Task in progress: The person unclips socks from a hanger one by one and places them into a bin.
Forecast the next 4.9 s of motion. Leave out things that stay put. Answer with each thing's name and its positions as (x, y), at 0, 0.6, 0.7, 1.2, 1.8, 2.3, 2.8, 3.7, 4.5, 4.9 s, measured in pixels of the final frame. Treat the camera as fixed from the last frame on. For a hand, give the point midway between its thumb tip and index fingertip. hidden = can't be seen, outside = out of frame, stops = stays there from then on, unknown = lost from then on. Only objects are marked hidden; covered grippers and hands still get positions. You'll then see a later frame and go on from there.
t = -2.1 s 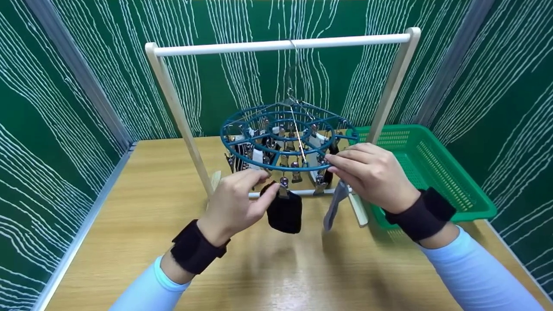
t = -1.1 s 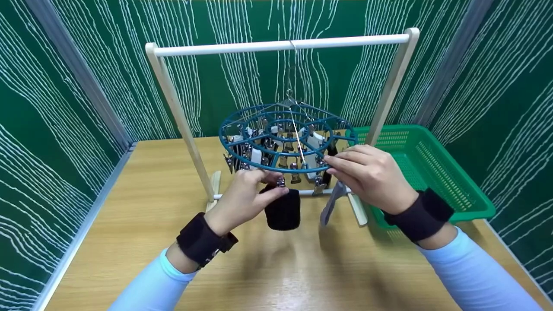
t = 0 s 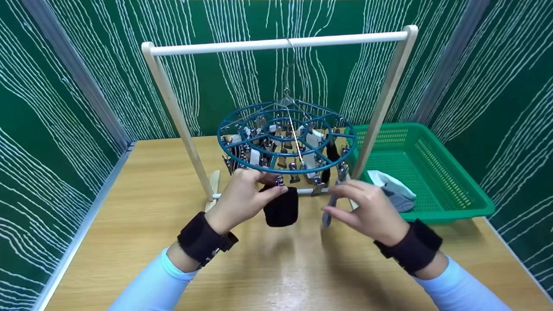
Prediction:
black sock: (281, 208) (281, 208) (281, 208) (286, 210) (286, 208) (291, 214) (319, 225) (380, 178) (404, 146) (407, 154)
right hand: (336, 200) (311, 210) (307, 211) (301, 213) (303, 212) (316, 217) (333, 205) (392, 160) (421, 129) (425, 138)

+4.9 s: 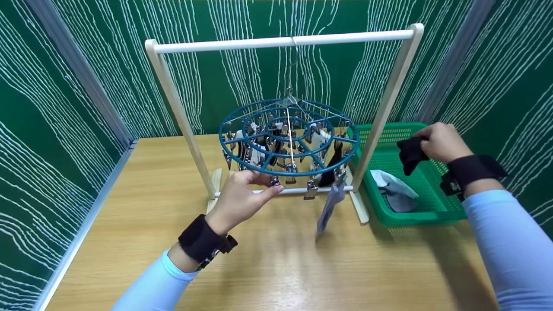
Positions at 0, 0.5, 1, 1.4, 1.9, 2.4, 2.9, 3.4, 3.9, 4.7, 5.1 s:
black sock: (410, 154) (391, 177) (384, 187) stops
left hand: (291, 185) (290, 186) (290, 185) (290, 185) (288, 184) (286, 182) (280, 181) (273, 179) (276, 179) (294, 167) (285, 167)
right hand: (429, 138) (408, 167) (395, 178) (399, 176) (399, 144) (394, 137) (368, 147) (358, 154) (354, 159) (334, 167) (337, 158)

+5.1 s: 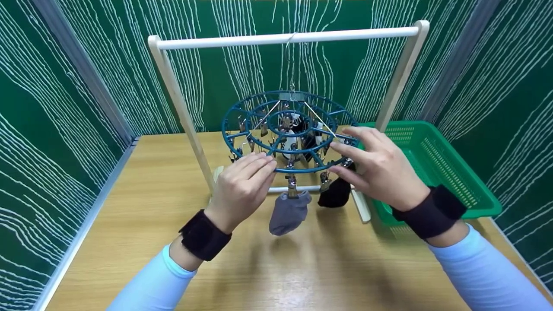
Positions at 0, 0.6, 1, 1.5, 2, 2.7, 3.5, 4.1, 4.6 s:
left hand: (288, 165) (285, 165) (291, 181) (305, 181) (307, 184) (306, 184) (305, 180) stops
right hand: (340, 157) (345, 163) (345, 163) (346, 164) (345, 164) (333, 207) (300, 215) (306, 216) (314, 218)

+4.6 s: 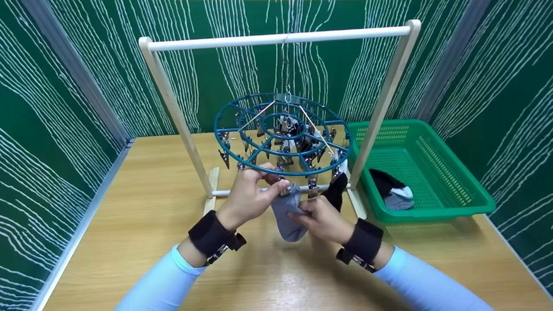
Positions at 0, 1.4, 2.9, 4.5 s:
gray sock: (289, 215) (332, 212) (400, 143) hidden
right hand: (310, 218) (339, 197) (418, 129) unknown

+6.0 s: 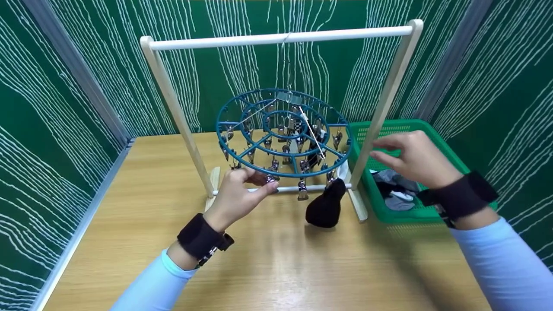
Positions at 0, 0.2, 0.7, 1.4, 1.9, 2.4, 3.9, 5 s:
left hand: (286, 182) (285, 182) (282, 181) (291, 175) (290, 166) (274, 161) (283, 179) (295, 189)
right hand: (382, 149) (369, 146) (356, 153) (352, 156) (342, 164) (343, 154) (342, 161) (341, 167)

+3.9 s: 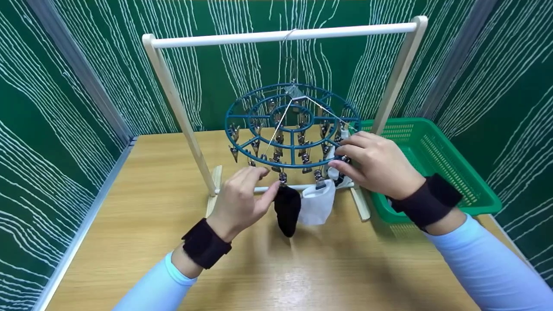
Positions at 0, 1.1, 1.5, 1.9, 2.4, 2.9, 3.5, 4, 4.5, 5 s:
black sock: (288, 210) (288, 210) (288, 210) (288, 210) (288, 210) (292, 212) (293, 216) (293, 216) (302, 226) (325, 224)
left hand: (285, 177) (297, 187) (298, 187) (299, 186) (299, 186) (301, 187) (301, 188) (300, 189) (299, 187) (296, 187)
right hand: (345, 160) (344, 166) (345, 176) (333, 207) (318, 218) (302, 208) (304, 209) (303, 207) (316, 214) (334, 208)

